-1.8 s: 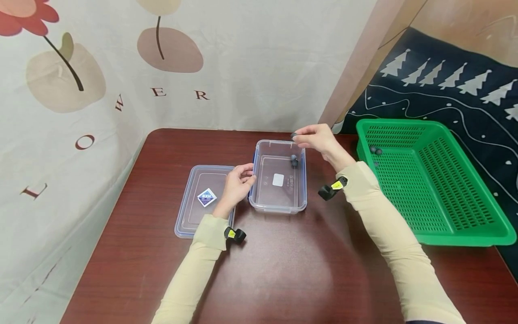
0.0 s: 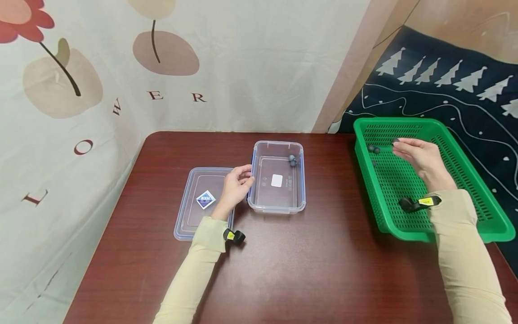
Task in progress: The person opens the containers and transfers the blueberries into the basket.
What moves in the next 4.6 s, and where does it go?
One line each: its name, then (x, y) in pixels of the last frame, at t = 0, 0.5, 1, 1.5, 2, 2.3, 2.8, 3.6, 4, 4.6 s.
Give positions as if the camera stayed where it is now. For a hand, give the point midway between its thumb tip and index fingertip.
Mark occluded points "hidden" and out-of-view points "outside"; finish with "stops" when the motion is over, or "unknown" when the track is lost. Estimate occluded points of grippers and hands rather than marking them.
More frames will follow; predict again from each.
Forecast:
blueberry: (395, 141) (399, 152) (395, 158) (394, 161) (379, 157) stops
right hand: (390, 143) (392, 152) (389, 158) (387, 160) (389, 154) (384, 147) (364, 139) (311, 139) (291, 148) (278, 159)

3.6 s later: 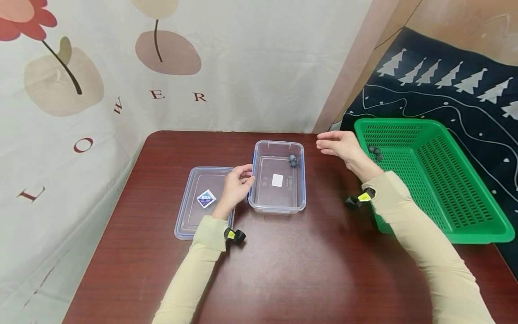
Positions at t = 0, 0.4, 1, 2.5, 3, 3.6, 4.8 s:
blueberry: (294, 163) (294, 163) hidden hidden (272, 175) (273, 176) (298, 143)
right hand: (312, 139) (291, 148) (279, 159) (271, 169) (266, 174) (265, 174) (292, 143)

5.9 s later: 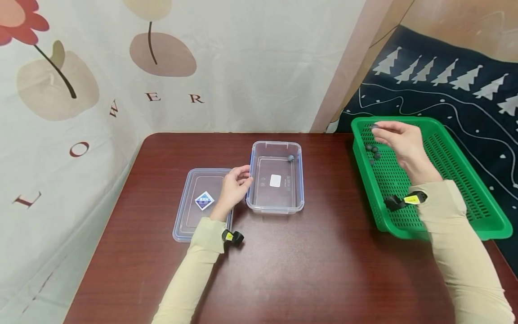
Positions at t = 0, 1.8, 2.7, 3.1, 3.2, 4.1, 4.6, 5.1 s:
blueberry: (375, 127) (377, 163) stops
right hand: (367, 127) (392, 152) (357, 131) (331, 129) (328, 130) (285, 144) (277, 152) (276, 154)

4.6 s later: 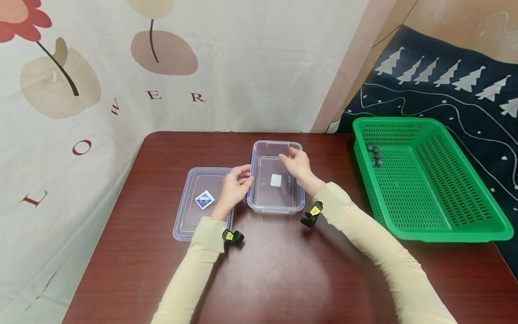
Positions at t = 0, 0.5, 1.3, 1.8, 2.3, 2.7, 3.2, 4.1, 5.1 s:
blueberry: hidden hidden hidden hidden hidden (282, 163) (276, 168) (287, 146) (369, 132)
right hand: (278, 152) (277, 154) (274, 159) (272, 163) (272, 159) (272, 161) (270, 171) (279, 149) (360, 131)

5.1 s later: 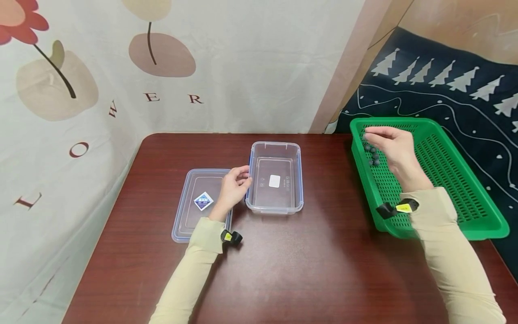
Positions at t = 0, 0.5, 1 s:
blueberry: (366, 132) (397, 147) (403, 156)
right hand: (357, 131) (391, 142) (397, 152)

